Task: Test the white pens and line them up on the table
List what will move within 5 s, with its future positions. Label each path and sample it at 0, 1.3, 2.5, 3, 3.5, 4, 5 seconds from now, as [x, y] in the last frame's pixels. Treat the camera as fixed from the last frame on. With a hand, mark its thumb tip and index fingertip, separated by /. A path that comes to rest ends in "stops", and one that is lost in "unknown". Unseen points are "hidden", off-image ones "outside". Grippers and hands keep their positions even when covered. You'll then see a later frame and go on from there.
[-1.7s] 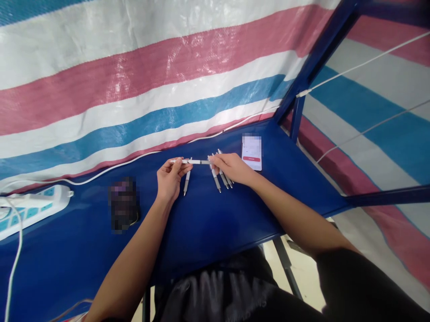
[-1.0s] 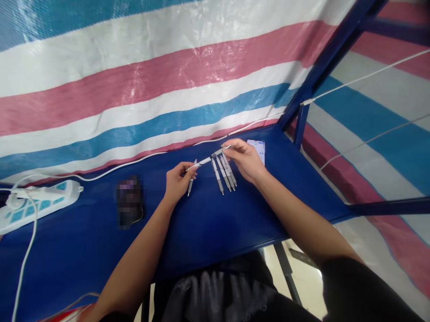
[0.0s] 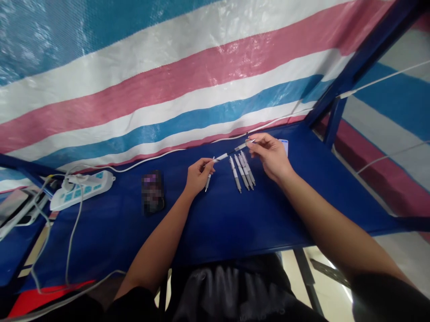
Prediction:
white pen with grey grip: [227, 155] [226, 163] [217, 165] [214, 164] [225, 164] [227, 170] [226, 169]
left hand: [214, 161]/[214, 162] [215, 162]/[214, 163] [207, 158]/[207, 159] [213, 157]/[201, 150] [224, 151]/[218, 142] [227, 156]/[222, 148] [228, 152]/[222, 145]
right hand: [244, 145]/[249, 140] [236, 149]/[245, 169] [226, 169]/[230, 178] [223, 171]/[226, 177] [240, 149]/[248, 160] [233, 162]/[236, 167] [236, 157]/[234, 152]

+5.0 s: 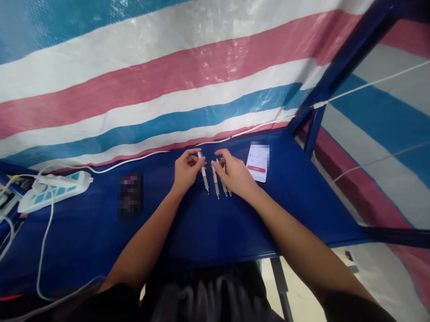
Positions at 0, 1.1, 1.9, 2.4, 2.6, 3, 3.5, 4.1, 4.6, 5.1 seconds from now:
white pen with grey grip: [204, 174] [209, 177] [210, 176] [200, 180] [200, 180] [200, 180] [200, 180] [212, 179] stops
white pen with grey grip: hidden hidden hidden [193, 174] [196, 181] [200, 177] [194, 175] [199, 176] [205, 171] [190, 181]
left hand: [207, 156]/[202, 149] [210, 163]/[209, 158] [206, 160]/[206, 153] [195, 163]/[192, 163] [196, 167]/[195, 167] [197, 162]/[195, 163] [204, 164]/[207, 162] [213, 165]/[215, 158] [217, 167]/[212, 162] [194, 153]/[201, 161]
right hand: [214, 162]/[214, 156] [229, 156]/[238, 164] [205, 183]/[211, 186] [200, 184]/[209, 185] [198, 188]/[209, 188] [198, 188]/[211, 186] [216, 168]/[221, 171] [205, 190]/[210, 171] [209, 196]/[211, 187] [213, 189]/[214, 184]

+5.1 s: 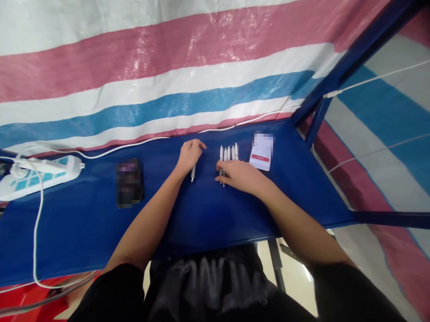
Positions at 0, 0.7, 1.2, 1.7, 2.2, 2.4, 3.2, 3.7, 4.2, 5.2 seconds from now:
white pen with grey grip: [193, 170] [200, 155] [196, 160] [196, 158] [204, 155] [209, 157] [210, 156] [210, 158] [208, 160] [200, 158]
left hand: [198, 141]/[205, 150] [194, 140]/[198, 145] [185, 149]/[189, 154] [183, 149]/[187, 153] [194, 155]/[195, 155] [203, 164]/[203, 162] [204, 164]/[204, 162] [203, 164]/[203, 164] [200, 162]/[199, 163] [192, 158]/[192, 158]
right hand: [218, 179]/[219, 174] [208, 161]/[223, 177] [208, 163]/[216, 167] [212, 158]/[219, 161] [216, 149]/[222, 148] [229, 137]/[230, 139] [238, 130]/[240, 132] [220, 151]/[221, 147] [216, 162]/[219, 154] [214, 162]/[220, 162]

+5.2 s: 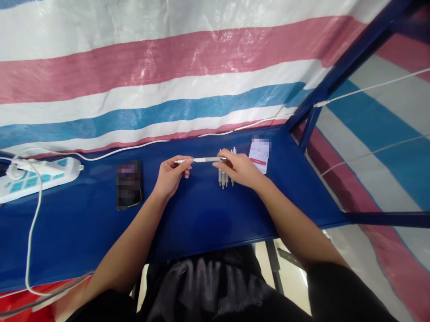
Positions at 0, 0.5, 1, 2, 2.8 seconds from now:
white pen with grey grip: [200, 160] [196, 165] [206, 157] [211, 167] [209, 165]
left hand: [193, 159]/[192, 159] [192, 155]/[188, 154] [209, 143]/[201, 138] [216, 157]/[212, 147] [214, 147]/[211, 144]
right hand: [214, 163]/[219, 164] [207, 173]/[218, 182] [215, 156]/[223, 170] [219, 166]/[221, 166] [213, 166]/[214, 159]

